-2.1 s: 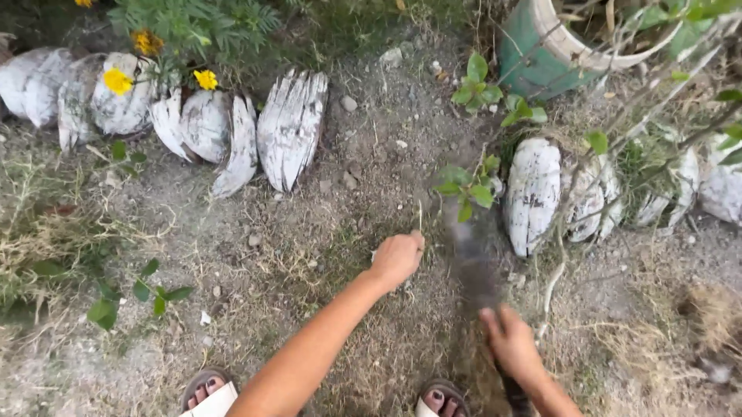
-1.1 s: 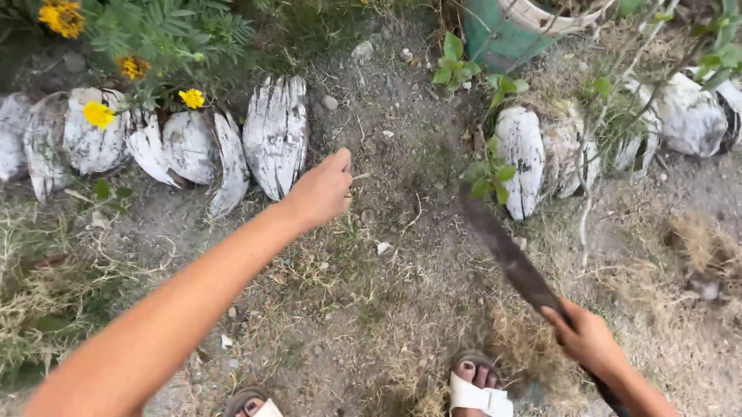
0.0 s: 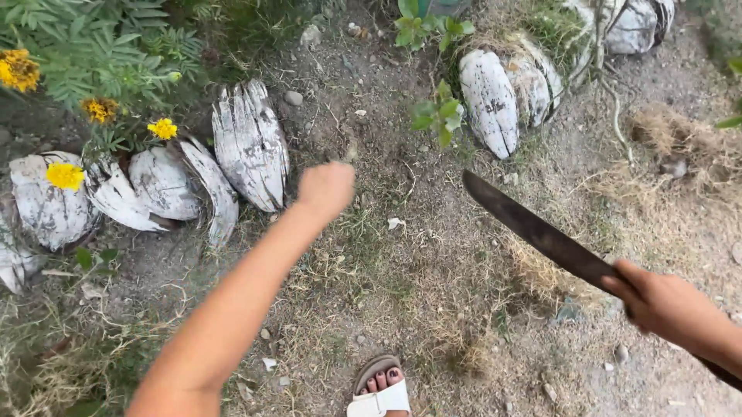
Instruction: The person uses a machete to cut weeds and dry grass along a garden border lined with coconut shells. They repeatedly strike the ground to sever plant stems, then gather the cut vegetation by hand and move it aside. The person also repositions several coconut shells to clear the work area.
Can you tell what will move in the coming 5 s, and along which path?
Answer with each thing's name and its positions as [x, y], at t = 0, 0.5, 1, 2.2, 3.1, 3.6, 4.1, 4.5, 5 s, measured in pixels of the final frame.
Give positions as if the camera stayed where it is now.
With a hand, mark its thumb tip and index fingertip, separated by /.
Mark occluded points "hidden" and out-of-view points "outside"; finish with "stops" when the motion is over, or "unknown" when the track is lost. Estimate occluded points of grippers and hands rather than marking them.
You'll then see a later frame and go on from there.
machete with black handle: [586, 266] [546, 265] [527, 262] [480, 264] outside [605, 366] outside [626, 370] [576, 387]
clump of straw-colored dry grass: [543, 272] [543, 272] [543, 272] [543, 272] [543, 272] [592, 264] [670, 202] stops
small tuft of green and dry grass: hidden hidden hidden hidden [606, 409] [606, 409] [521, 347] [262, 330] [253, 325]
left hand: [341, 179]/[342, 184] [443, 162]/[449, 148] [434, 162]/[443, 150] [436, 144]/[431, 153] [439, 203]/[428, 205] [503, 285]/[471, 269] [482, 372]/[517, 363] [349, 318]/[337, 296] [494, 319]/[489, 298]
right hand: [610, 288]/[622, 298] [550, 266]/[550, 281] [526, 268]/[523, 282] [490, 273]/[481, 281] outside [641, 387]/[642, 387] outside/[728, 394] [616, 393]/[609, 407] [594, 401]/outside

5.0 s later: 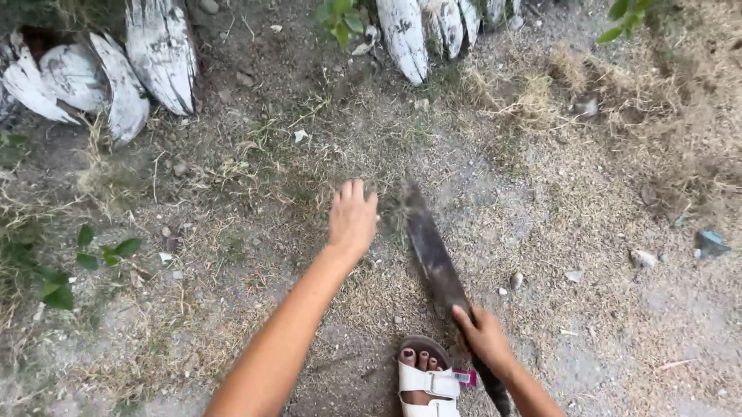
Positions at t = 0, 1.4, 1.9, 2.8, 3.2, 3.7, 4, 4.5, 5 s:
machete with black handle: [449, 292] [489, 275] [492, 299] [448, 273] [497, 228] [464, 257] [475, 282] [494, 289] [480, 295]
left hand: [373, 218]/[370, 198] [380, 230]/[387, 225] [408, 229]/[400, 190] [382, 210]/[386, 212] [378, 211]/[382, 212] [369, 215]/[375, 215] [354, 218]/[360, 218] [330, 188]/[335, 183] [377, 233]/[381, 247]
right hand: [462, 304]/[465, 326] [484, 296]/[479, 314] [494, 320]/[490, 333] [462, 286]/[455, 298] [483, 261]/[478, 274] [468, 277]/[465, 289] [476, 299]/[475, 311] [495, 316]/[491, 327] [484, 321]/[477, 325]

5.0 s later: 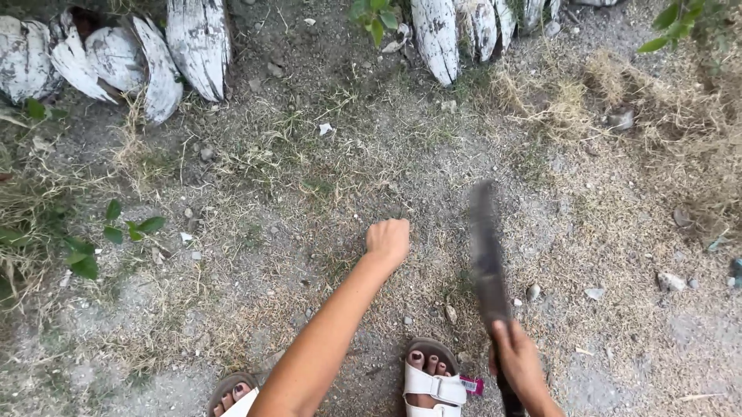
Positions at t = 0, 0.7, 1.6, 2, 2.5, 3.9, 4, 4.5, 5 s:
machete with black handle: [494, 301] [502, 248] [491, 211] [485, 206] [436, 225] [480, 231] [450, 240] [396, 246] [363, 272]
left hand: [393, 229]/[397, 244] [345, 195]/[348, 184] [374, 186]/[382, 187] [385, 188]/[375, 191] [332, 184]/[331, 177] [383, 194]/[379, 165] [371, 178]/[377, 180] [291, 173]/[291, 179] [254, 178]/[257, 178]
right hand: [496, 327]/[489, 331] [499, 267]/[494, 280] [485, 227]/[480, 237] [471, 227]/[470, 240] [432, 236]/[440, 250] [476, 261]/[469, 264] [435, 264]/[429, 275] [398, 262]/[399, 270] [363, 281]/[360, 289]

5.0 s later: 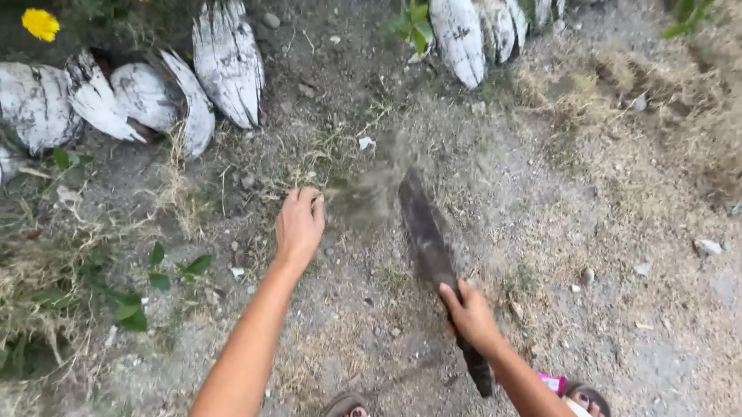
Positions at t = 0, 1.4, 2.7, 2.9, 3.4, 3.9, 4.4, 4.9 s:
machete with black handle: [442, 278] [495, 261] [429, 293] [455, 280] [403, 307] [416, 251] [415, 230] [422, 228]
left hand: [320, 198]/[321, 198] [378, 222]/[374, 187] [348, 214]/[335, 207] [369, 251]/[367, 208] [271, 202]/[266, 201] [304, 183]/[285, 169] [311, 183]/[293, 169] [309, 177]/[293, 164]
right hand: [445, 287]/[442, 296] [491, 290]/[481, 296] [441, 314]/[441, 318] [458, 300]/[454, 312] [417, 319]/[414, 328] [419, 267]/[420, 280] [416, 251]/[414, 265] [419, 247]/[414, 258]

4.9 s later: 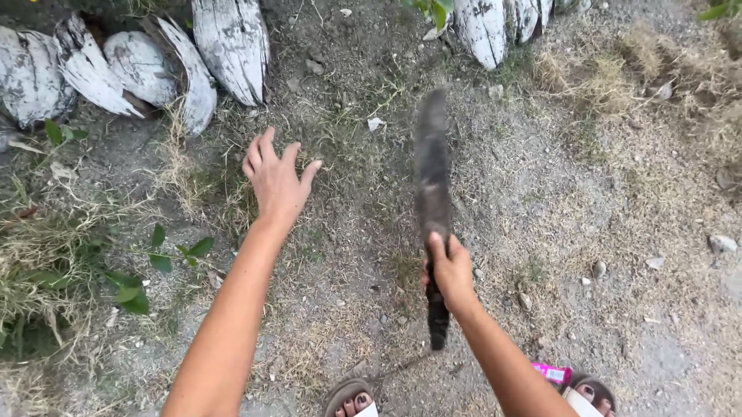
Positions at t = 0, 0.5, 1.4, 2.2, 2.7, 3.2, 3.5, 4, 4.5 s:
machete with black handle: [435, 218] [424, 211] [351, 256] [409, 195] [382, 210] [395, 203] [380, 238] [377, 254] [364, 303]
left hand: [318, 162]/[301, 148] [294, 152]/[270, 126] [325, 192]/[317, 167] [288, 199]/[275, 176] [242, 180]/[217, 159] [238, 177]/[210, 153] [242, 174]/[210, 148] [251, 178]/[219, 152] [265, 196]/[253, 167]
right hand: [432, 238]/[426, 249] [412, 237]/[408, 251] [379, 307]/[369, 297] [412, 229]/[408, 228] [390, 217]/[393, 234] [396, 224]/[396, 236] [383, 251]/[384, 266] [378, 285]/[375, 293] [378, 321]/[379, 326]

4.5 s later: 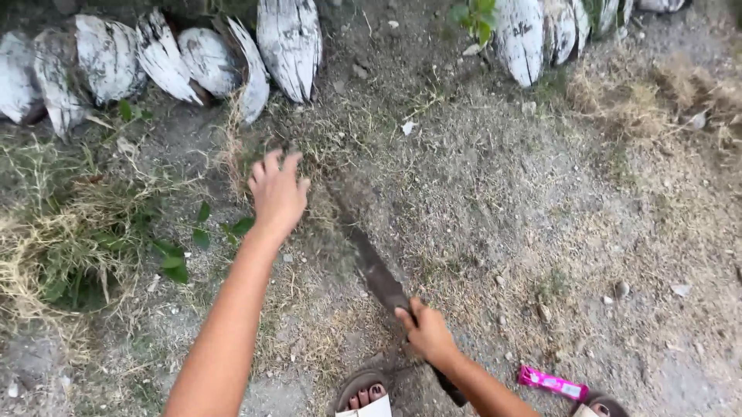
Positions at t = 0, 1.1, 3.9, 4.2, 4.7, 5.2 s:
machete with black handle: [388, 290] [445, 180] [576, 235] [468, 176] [428, 212] [419, 210]
large heap of cut grass and leafy weeds: [77, 239] [77, 239] outside [6, 285] stops
left hand: [310, 177]/[301, 150] [322, 161]/[308, 136] [97, 275]/[70, 262] [224, 239]/[213, 226] [280, 229]/[266, 213] [320, 213]/[305, 194]
right hand: [401, 308]/[401, 313] [446, 198]/[444, 207] [582, 260]/[574, 262] [465, 204]/[460, 215] [435, 226]/[435, 238] [424, 219]/[423, 232]

